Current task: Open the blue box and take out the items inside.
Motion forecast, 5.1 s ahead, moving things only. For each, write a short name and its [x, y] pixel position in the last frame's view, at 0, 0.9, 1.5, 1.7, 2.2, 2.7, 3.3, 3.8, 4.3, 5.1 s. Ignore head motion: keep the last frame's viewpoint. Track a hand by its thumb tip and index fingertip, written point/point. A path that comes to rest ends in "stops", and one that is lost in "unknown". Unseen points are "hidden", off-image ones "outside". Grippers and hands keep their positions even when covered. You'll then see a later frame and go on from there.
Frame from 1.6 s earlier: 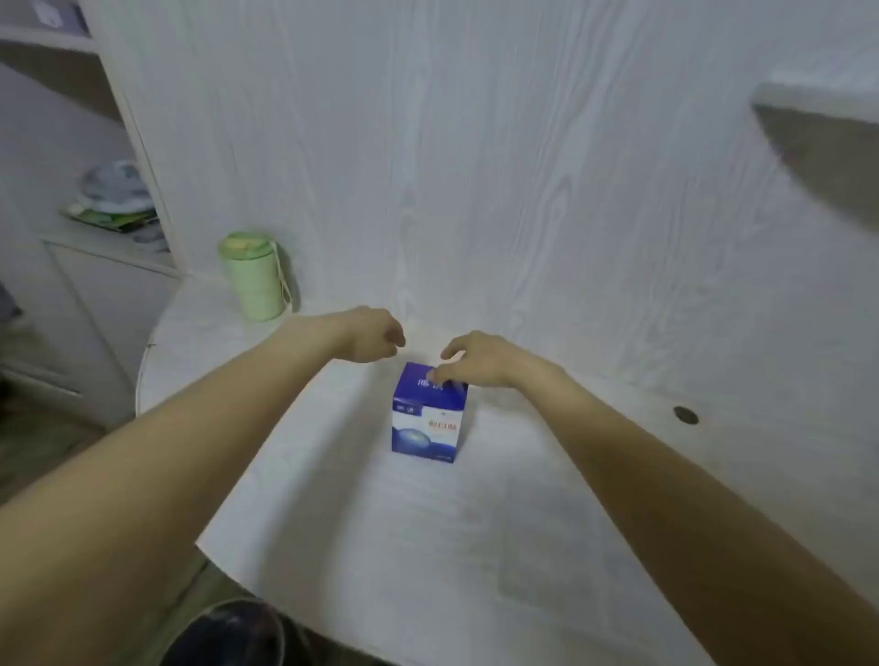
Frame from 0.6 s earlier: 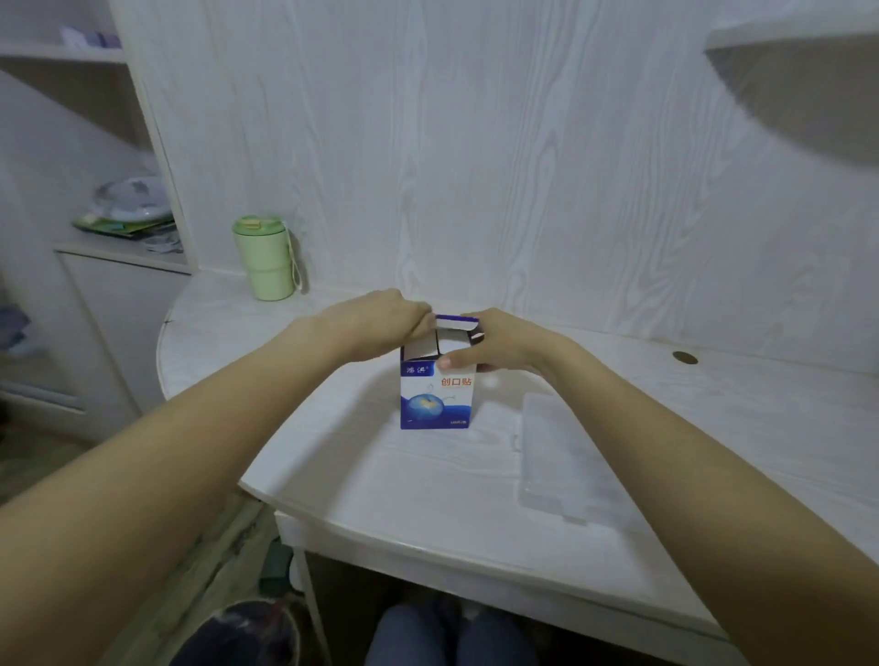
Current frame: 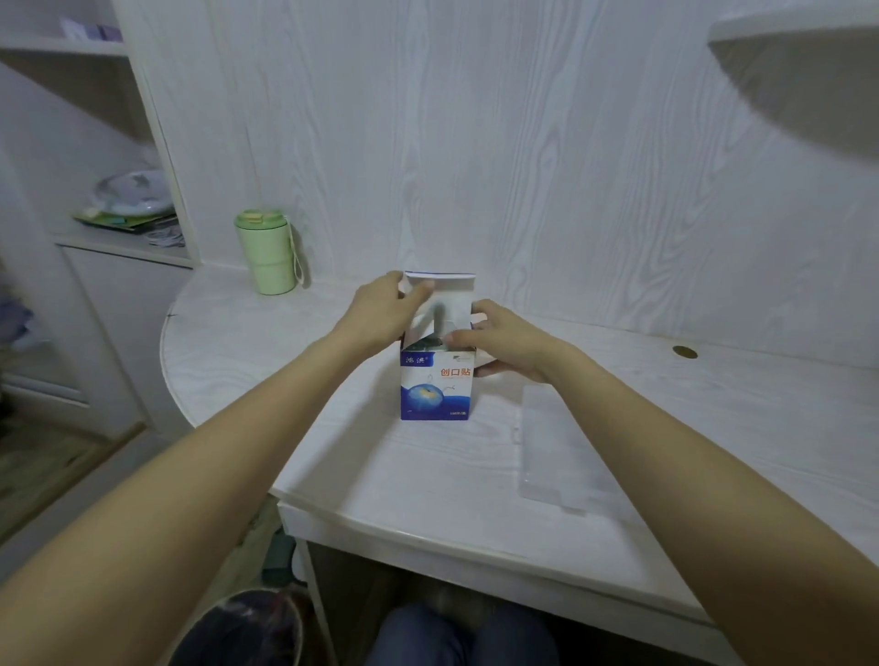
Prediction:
transparent plastic box: [574, 453] [574, 453] [574, 453] [574, 453] [606, 447] [585, 430] [575, 438] stops
left hand: [427, 280]/[412, 284] [390, 314]/[398, 300] [592, 462]/[600, 397] [597, 520]/[604, 426] [569, 451]/[549, 435] [555, 349]/[557, 327] [616, 429]/[584, 364] [593, 311]/[599, 289] [456, 333]/[443, 304] [439, 370]/[445, 316]
right hand: [443, 337]/[456, 316] [444, 339]/[456, 317] [598, 416]/[598, 383] [626, 484]/[627, 422] [664, 480]/[634, 420] [691, 372]/[729, 353] [634, 383]/[662, 363] [620, 353]/[618, 331] [474, 328]/[479, 347] [468, 312]/[463, 321]

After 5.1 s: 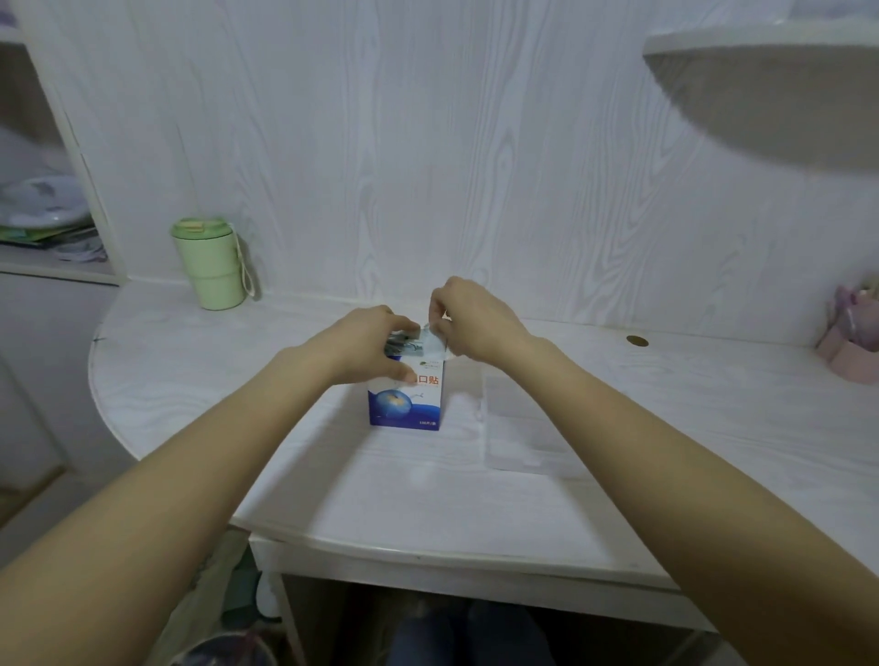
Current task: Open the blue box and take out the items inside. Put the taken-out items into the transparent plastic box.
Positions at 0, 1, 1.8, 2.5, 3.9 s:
bunch of wrapped bandages: [433, 338] [523, 314] [527, 374] [515, 367] [525, 364]
wrapped bandage: hidden hidden [543, 374] [543, 426] [522, 458]
left hand: [418, 377]/[418, 321] [528, 312]/[521, 333] [537, 385]/[544, 383] [514, 375]/[515, 378] [536, 372]/[544, 379]
right hand: [443, 315]/[438, 325] [532, 307]/[530, 305] [566, 376]/[559, 383] [558, 420]/[564, 411] [596, 400]/[595, 401]

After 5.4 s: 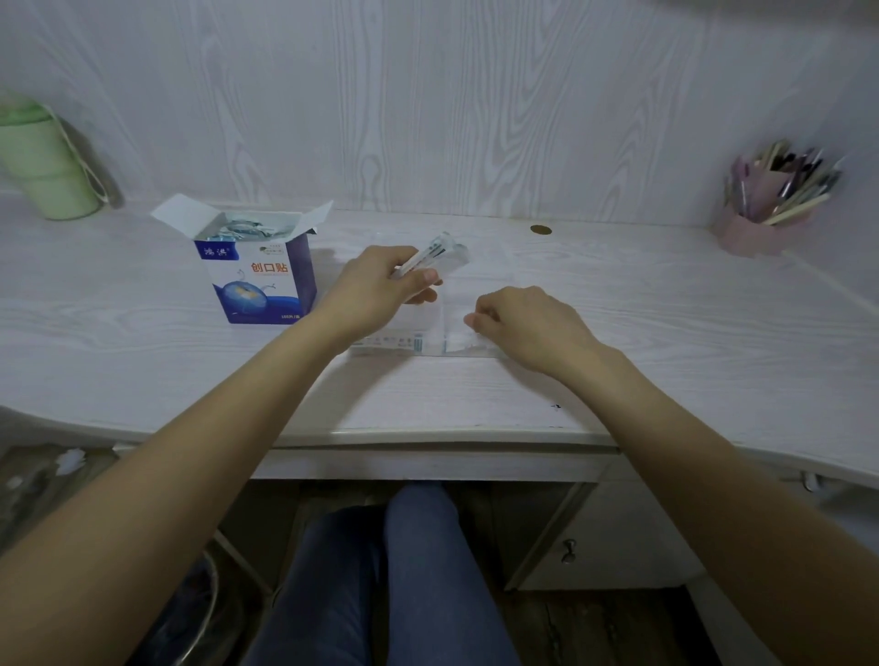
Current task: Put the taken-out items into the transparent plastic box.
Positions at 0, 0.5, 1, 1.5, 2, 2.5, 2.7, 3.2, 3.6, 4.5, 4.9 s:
bunch of wrapped bandages: [429, 257] [432, 261] [438, 261] [407, 264] [325, 239] [337, 251] [335, 255] [352, 261] [322, 238] [344, 256] [348, 254]
wrapped bandage: hidden hidden hidden [423, 276] [393, 314] [372, 333] [367, 334] [381, 341] [381, 341] hidden hidden
wrapped bandage: hidden hidden hidden hidden hidden hidden hidden [351, 286] [390, 313] [381, 342] [383, 344]
left hand: [436, 268]/[442, 276] [435, 272]/[436, 286] [438, 270]/[439, 287] [407, 250]/[430, 273] [326, 235]/[347, 259] [331, 241]/[355, 265] [332, 245]/[354, 267] [358, 247]/[376, 270] [308, 224]/[331, 252] [353, 253]/[359, 261] [354, 252]/[360, 256]
right hand: [468, 307]/[486, 334] [456, 314]/[494, 345] [456, 316]/[471, 339] [439, 266]/[441, 251] [405, 297]/[407, 298] [361, 314]/[405, 336] [358, 310]/[404, 343] [370, 266]/[376, 248] [417, 297]/[408, 302] [405, 316]/[396, 323] [404, 296]/[388, 296]

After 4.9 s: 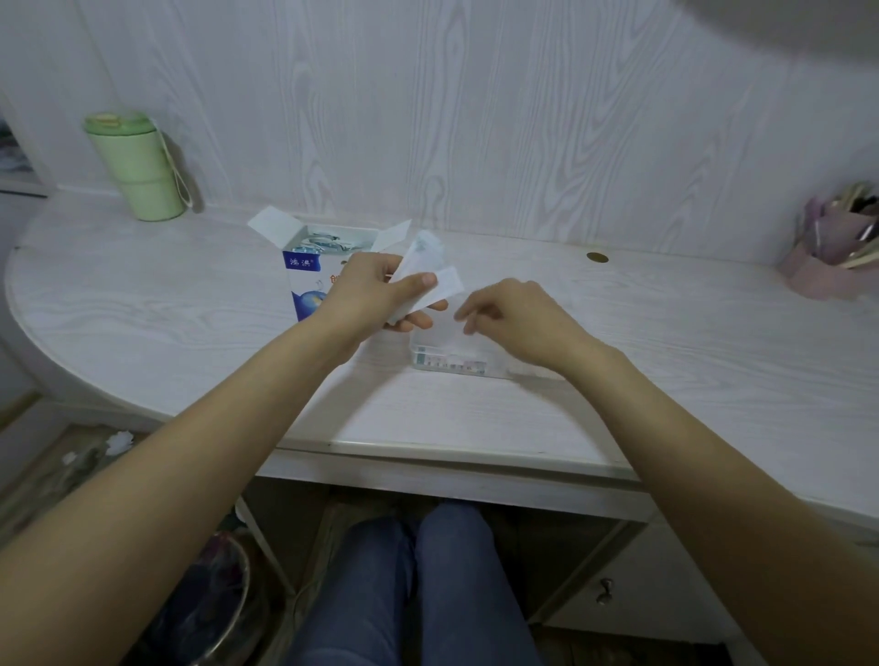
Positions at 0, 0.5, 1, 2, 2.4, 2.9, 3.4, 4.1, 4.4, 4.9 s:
bunch of wrapped bandages: [424, 273] [434, 282] [419, 274] [412, 268] [431, 293] [430, 291] [460, 292] [452, 338] [455, 352] [455, 358]
wrapped bandage: hidden [442, 300] [446, 295] [447, 346] [451, 355] [450, 359] [450, 359] [450, 359] hidden hidden
left hand: [432, 272]/[435, 276] [437, 279]/[452, 295] [420, 267]/[425, 297] [405, 255]/[412, 295] [424, 277]/[419, 315] [423, 275]/[424, 311] [447, 276]/[451, 314] [438, 333]/[449, 322] [440, 332]/[446, 324] [439, 336]/[445, 339]
right hand: [472, 317]/[455, 316] [451, 294]/[461, 271] [463, 287]/[464, 283] [473, 342]/[464, 332] [473, 341]/[461, 336] [473, 320]/[458, 323] [472, 291]/[483, 291] [471, 339]/[477, 338] [477, 341]/[471, 345] [494, 333]/[509, 327]

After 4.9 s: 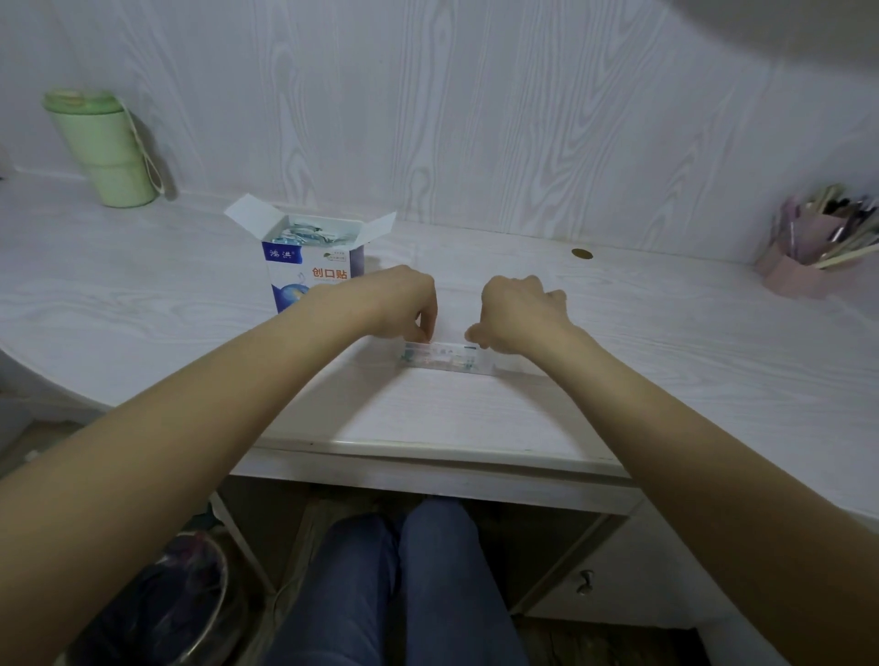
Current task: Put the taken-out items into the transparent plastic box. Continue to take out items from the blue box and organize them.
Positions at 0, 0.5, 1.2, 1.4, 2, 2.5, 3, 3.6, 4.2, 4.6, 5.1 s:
left hand: [426, 332]/[432, 334] [426, 326]/[429, 328] [406, 284]/[418, 288] [425, 327]/[433, 321] [422, 330]/[432, 332] [430, 288]/[433, 281] [327, 245]/[322, 195] [302, 283]/[310, 219] [299, 280]/[313, 212] [298, 278]/[307, 224] [299, 274]/[309, 219]
right hand: [481, 329]/[497, 323] [469, 339]/[493, 338] [467, 325]/[470, 325] [465, 337]/[454, 331] [477, 331]/[469, 336] [454, 318]/[456, 321] [359, 193]/[350, 196] [290, 241]/[292, 244] [309, 246]/[315, 265] [301, 236]/[293, 227] [301, 210]/[299, 207]

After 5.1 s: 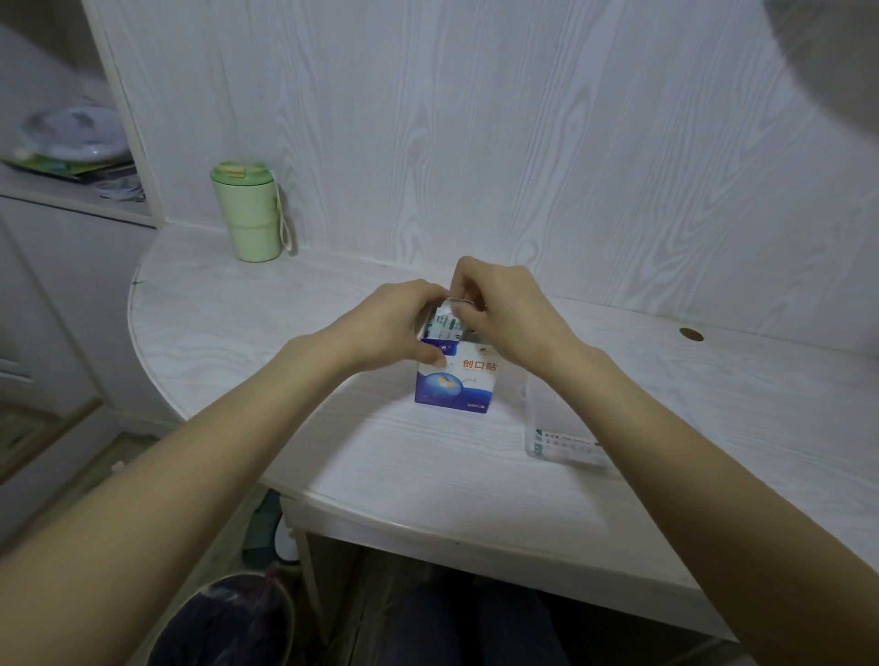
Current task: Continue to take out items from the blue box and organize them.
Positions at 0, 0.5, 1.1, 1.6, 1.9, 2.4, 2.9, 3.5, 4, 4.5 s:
bunch of wrapped bandages: [446, 320] [456, 306] [460, 297] [534, 257] [602, 301] [674, 405] [619, 378] [635, 386] [643, 383] [629, 378]
wrapped bandage: hidden hidden hidden hidden hidden [719, 423] [687, 465] [670, 472] [683, 478] [683, 478]
left hand: [444, 358]/[454, 303] [458, 315]/[444, 288] [443, 319]/[437, 320] [507, 278]/[482, 225] [595, 300]/[606, 316] [667, 407]/[680, 409] [610, 375]/[619, 372] [628, 380]/[639, 377] [638, 381]/[643, 374] [625, 373]/[634, 377]
right hand: [456, 299]/[454, 297] [438, 315]/[448, 308] [448, 310]/[459, 294] [537, 259]/[540, 249] [610, 302]/[622, 265] [696, 408]/[702, 391] [710, 447]/[697, 452] [671, 452]/[670, 441] [667, 427]/[668, 433] [671, 403]/[675, 405]

